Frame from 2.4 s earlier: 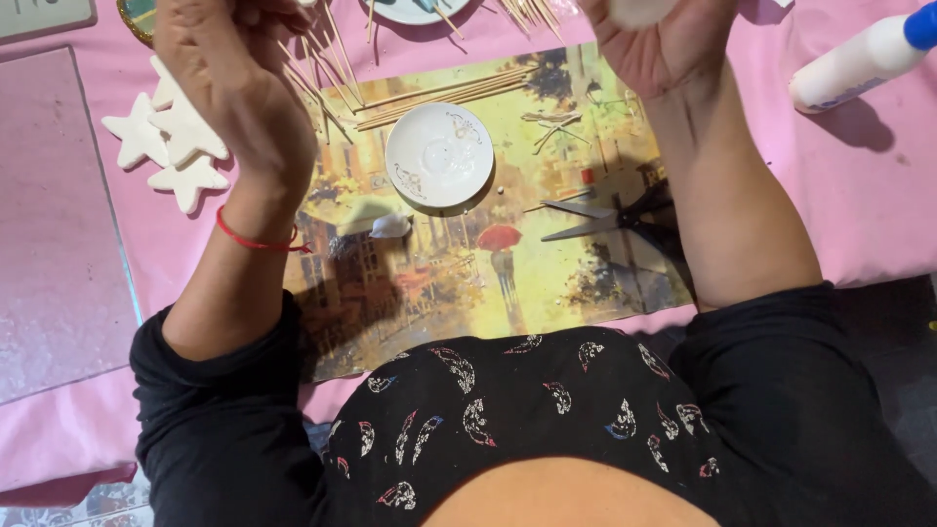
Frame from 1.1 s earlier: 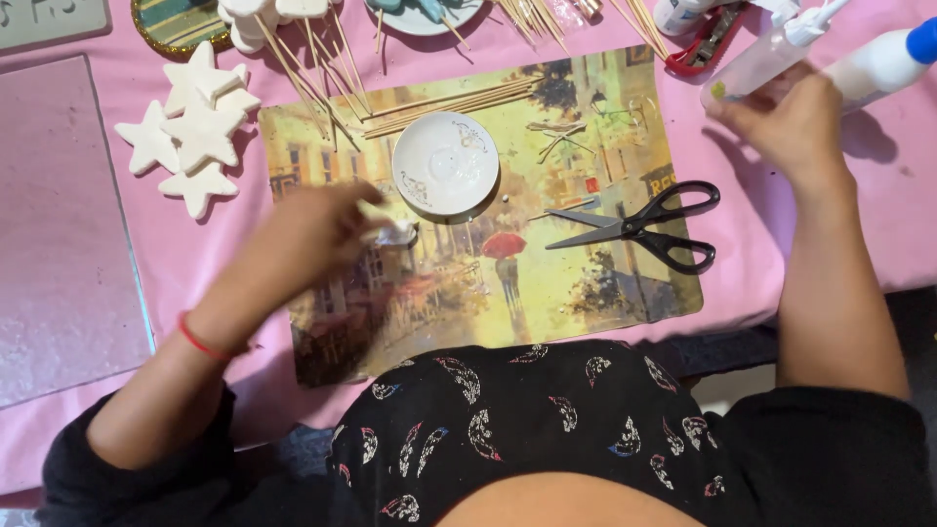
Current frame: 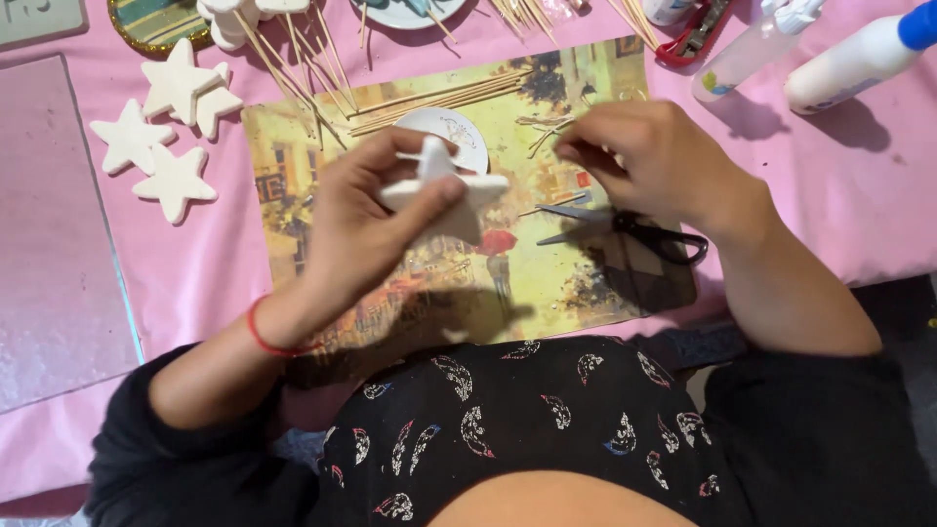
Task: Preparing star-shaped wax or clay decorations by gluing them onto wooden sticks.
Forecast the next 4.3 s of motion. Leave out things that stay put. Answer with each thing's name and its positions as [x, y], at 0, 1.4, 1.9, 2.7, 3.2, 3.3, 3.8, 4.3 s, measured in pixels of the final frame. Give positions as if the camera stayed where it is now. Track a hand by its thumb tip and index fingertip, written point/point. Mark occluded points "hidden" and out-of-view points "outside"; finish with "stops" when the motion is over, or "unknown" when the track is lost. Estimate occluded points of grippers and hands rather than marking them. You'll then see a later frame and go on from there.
white clay star: [444, 190] [449, 207] [444, 223] [470, 269] [469, 275] [470, 277] [448, 244] [456, 232]
short wooden stick: [552, 205] [544, 202] [537, 195] [530, 186] [537, 198] [535, 199] [540, 203] [558, 204]
left hand: [459, 186]/[449, 155] [443, 183]/[458, 191] [473, 237]/[459, 206] [474, 277]/[475, 267] [477, 285]/[474, 258] [481, 283]/[479, 258] [480, 253]/[464, 218] [472, 259]/[460, 221]
right hand: [570, 158]/[567, 148] [574, 208]/[573, 200] [559, 191]/[541, 193] [550, 180]/[540, 180] [554, 194]/[546, 194] [555, 195]/[546, 195] [548, 195]/[549, 201] [570, 203]/[579, 199]

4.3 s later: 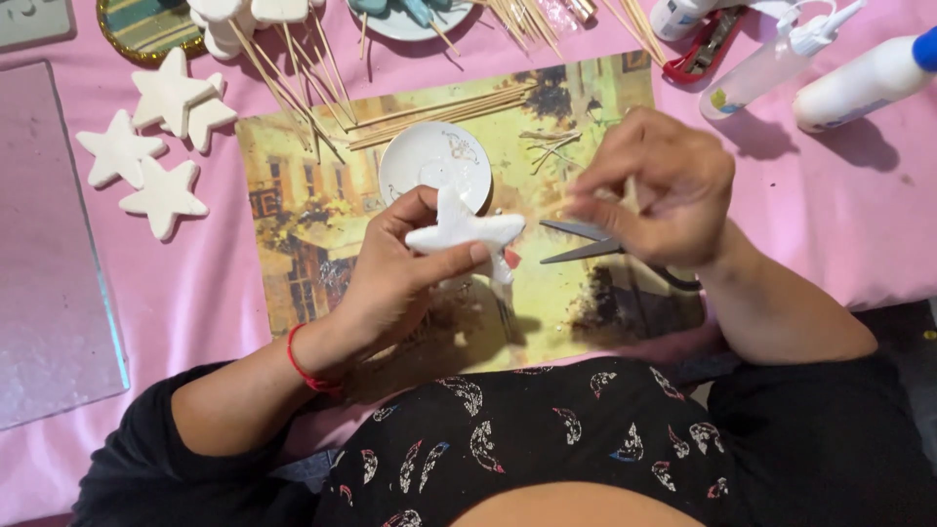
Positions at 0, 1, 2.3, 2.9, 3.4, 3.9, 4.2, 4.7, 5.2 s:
white clay star: [466, 231] [488, 276] [472, 277] [476, 276] [476, 279] [468, 279] stops
short wooden stick: [564, 205] [509, 207] [518, 263] stops
left hand: [475, 260]/[462, 222] [483, 270]/[460, 265] [490, 295]/[495, 269] [497, 293]/[499, 264] [496, 295]/[499, 272] [493, 288]/[494, 264] [491, 289]/[500, 264] [494, 289]/[500, 280] [494, 289]/[498, 275]
right hand: [573, 205]/[583, 201] [531, 192]/[523, 194] [556, 232]/[531, 249] [545, 228]/[531, 241] [529, 237]/[528, 255] [550, 218]/[522, 232] [531, 236]/[528, 241] [512, 251]/[548, 246] [531, 234]/[522, 244]

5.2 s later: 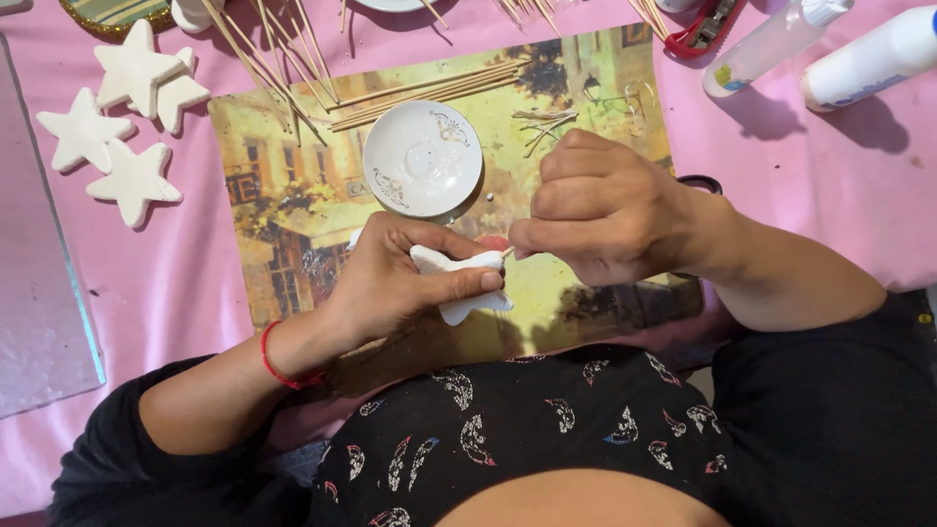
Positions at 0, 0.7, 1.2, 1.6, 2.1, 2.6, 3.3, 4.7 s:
short wooden stick: [509, 252] [563, 204] [525, 263] [510, 269] [519, 251] [521, 264] [507, 274] [510, 260]
right hand: [529, 225]/[520, 236] [587, 183]/[596, 186] [540, 245]/[538, 246] [516, 257]/[518, 249] [536, 232]/[570, 247] [557, 231]/[533, 244] [518, 256]/[515, 253] [501, 257]/[560, 251]

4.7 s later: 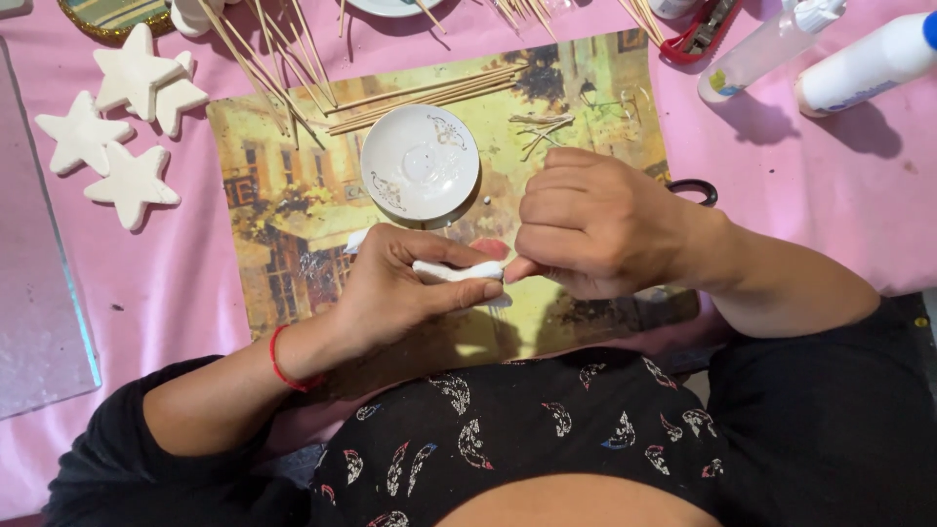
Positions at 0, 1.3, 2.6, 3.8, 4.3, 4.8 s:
short wooden stick: [509, 259] [588, 272] [522, 272] [502, 268] stops
right hand: [501, 256]/[559, 250] [558, 291]/[567, 286] [540, 271]/[538, 277] [500, 262]/[512, 250] [501, 263]/[542, 253] [502, 266]/[550, 256]

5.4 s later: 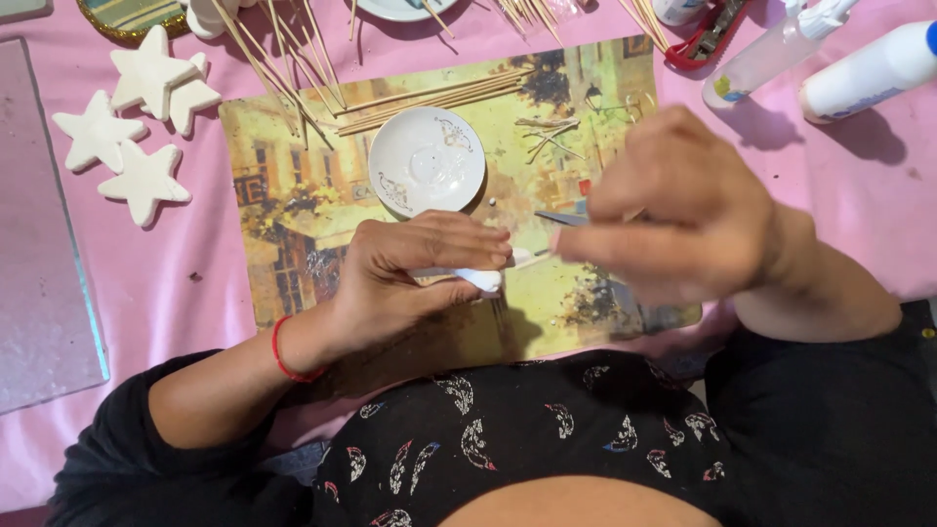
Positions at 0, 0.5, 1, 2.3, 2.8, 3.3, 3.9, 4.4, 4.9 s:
white clay star: [468, 274] [468, 274] [466, 275] [468, 267] [467, 274] [458, 304] stops
short wooden stick: [542, 255] [514, 289] [510, 274] [588, 177] [471, 142] [532, 209] [586, 215] [559, 285] [557, 296]
tiny white bead: [492, 202] [492, 202] [492, 202] [492, 202] [481, 207] [471, 213] [475, 248] [480, 264] [481, 269]
left hand: [484, 295]/[494, 271] [486, 298]/[499, 271] [492, 292]/[500, 270] [491, 283]/[497, 264] [487, 276]/[463, 224] [463, 212]/[468, 201] [476, 251]/[484, 237] [476, 266]/[485, 250] [477, 269]/[484, 257]
right hand: [588, 221]/[558, 241] [555, 274]/[530, 283] [520, 245]/[526, 253] [610, 131]/[625, 166] [498, 209]/[504, 168] [486, 213]/[532, 203] [583, 233]/[570, 244] [545, 281]/[539, 273] [545, 297]/[537, 291]

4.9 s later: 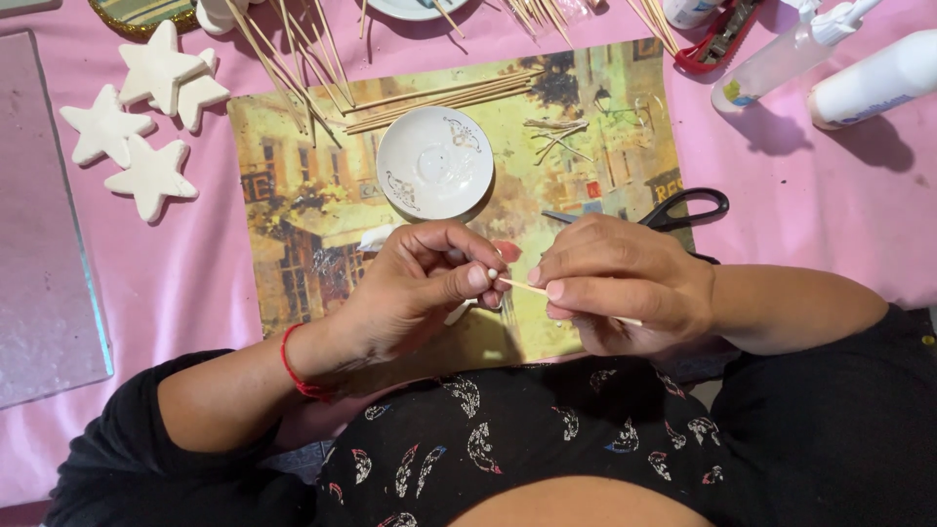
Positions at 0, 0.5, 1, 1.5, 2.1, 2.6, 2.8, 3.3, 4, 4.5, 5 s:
short wooden stick: [567, 300] [559, 299] [538, 293] [546, 291] [549, 292] [544, 290] [543, 287] [551, 290] [559, 291] [552, 289] [540, 272]
tiny white bead: [492, 272] [493, 277] [492, 274] [495, 270] [496, 273] [496, 272] [494, 273] [490, 272] [492, 267] [493, 263] [494, 254]
left hand: [485, 272]/[493, 260] [487, 279]/[493, 265] [489, 277]/[494, 260] [493, 283]/[493, 263] [485, 274]/[486, 270] [494, 286]/[490, 269] [497, 297]/[492, 256] [500, 292]/[494, 264] [499, 281]/[494, 253] [504, 281]/[494, 251] [487, 262]/[494, 247]
right hand: [555, 301]/[546, 295] [544, 292]/[540, 293] [531, 288]/[524, 294] [535, 282]/[527, 284] [537, 285]/[529, 288] [532, 280]/[524, 283] [533, 282]/[524, 285] [539, 285]/[534, 290] [548, 290]/[539, 288] [541, 284]/[535, 284] [537, 271]/[530, 276]

